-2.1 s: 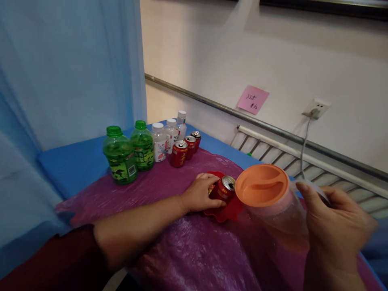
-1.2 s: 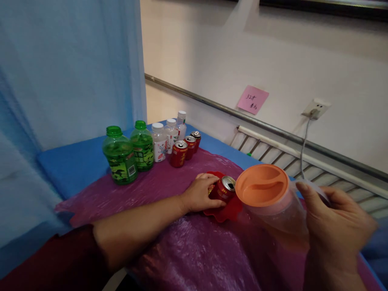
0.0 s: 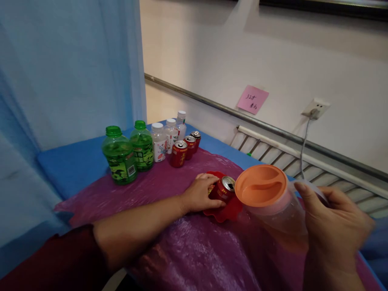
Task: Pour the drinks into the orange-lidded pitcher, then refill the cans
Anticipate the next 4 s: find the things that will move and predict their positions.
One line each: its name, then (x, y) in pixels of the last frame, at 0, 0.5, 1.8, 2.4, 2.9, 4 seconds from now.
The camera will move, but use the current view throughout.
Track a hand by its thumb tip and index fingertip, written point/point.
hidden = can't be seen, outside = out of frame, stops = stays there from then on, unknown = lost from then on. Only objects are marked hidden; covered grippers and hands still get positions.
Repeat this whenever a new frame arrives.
clear pitcher with orange lid: (273, 208) (272, 208) (270, 204) (268, 189) (275, 194) (275, 189)
red drink can: (222, 191) (223, 191) (223, 189) (222, 188) (221, 187) (220, 182)
left hand: (224, 208)/(223, 183) (225, 209)/(223, 183) (223, 206)/(222, 181) (222, 203)/(221, 177) (220, 202)/(221, 178) (220, 192)/(219, 174)
right hand: (299, 181)/(304, 192) (298, 180)/(304, 192) (303, 179)/(303, 191) (307, 178)/(303, 192) (316, 190)/(310, 195) (355, 204)/(357, 203)

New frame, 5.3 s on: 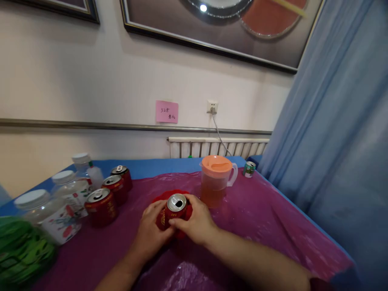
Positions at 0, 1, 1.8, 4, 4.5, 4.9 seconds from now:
red drink can: (173, 211) (262, 175) (257, 176) (259, 180) stops
red drink can: (101, 208) (101, 208) (101, 208) (140, 209) (173, 219) (170, 209)
left hand: (175, 221)/(171, 204) (167, 209)/(165, 198) (166, 211)/(166, 202) unknown
right hand: (171, 224)/(177, 199) (259, 172)/(266, 171) (258, 174)/(268, 174) (148, 210)/(156, 182) (175, 223)/(173, 194) (211, 187)/(212, 174)

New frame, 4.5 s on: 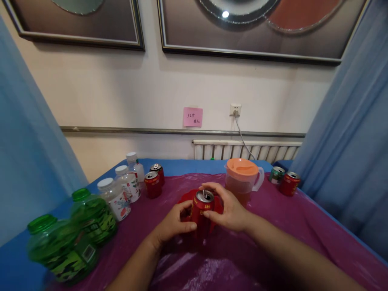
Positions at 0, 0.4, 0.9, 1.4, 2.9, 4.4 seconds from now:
clear pitcher with orange lid: (240, 180) (240, 180) (241, 184) (241, 184) (238, 182) (239, 193)
red drink can: (202, 209) (198, 201) (197, 199) (197, 200) (199, 204) (201, 207)
left hand: (196, 228)/(205, 206) (202, 213)/(199, 197) (201, 209)/(193, 192) (201, 211)/(193, 192) (204, 215)/(198, 199) (206, 222)/(199, 200)
right hand: (205, 213)/(202, 187) (237, 184)/(239, 172) (262, 169)/(260, 173) (263, 168)/(261, 179) (248, 156)/(252, 164) (237, 165)/(244, 169)

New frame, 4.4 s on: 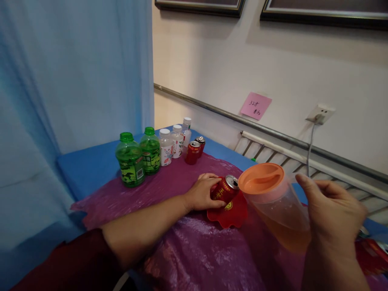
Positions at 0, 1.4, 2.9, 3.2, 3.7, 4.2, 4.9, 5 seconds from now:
right hand: (298, 173)/(303, 183) (292, 173)/(295, 186) (293, 174)/(297, 186) stops

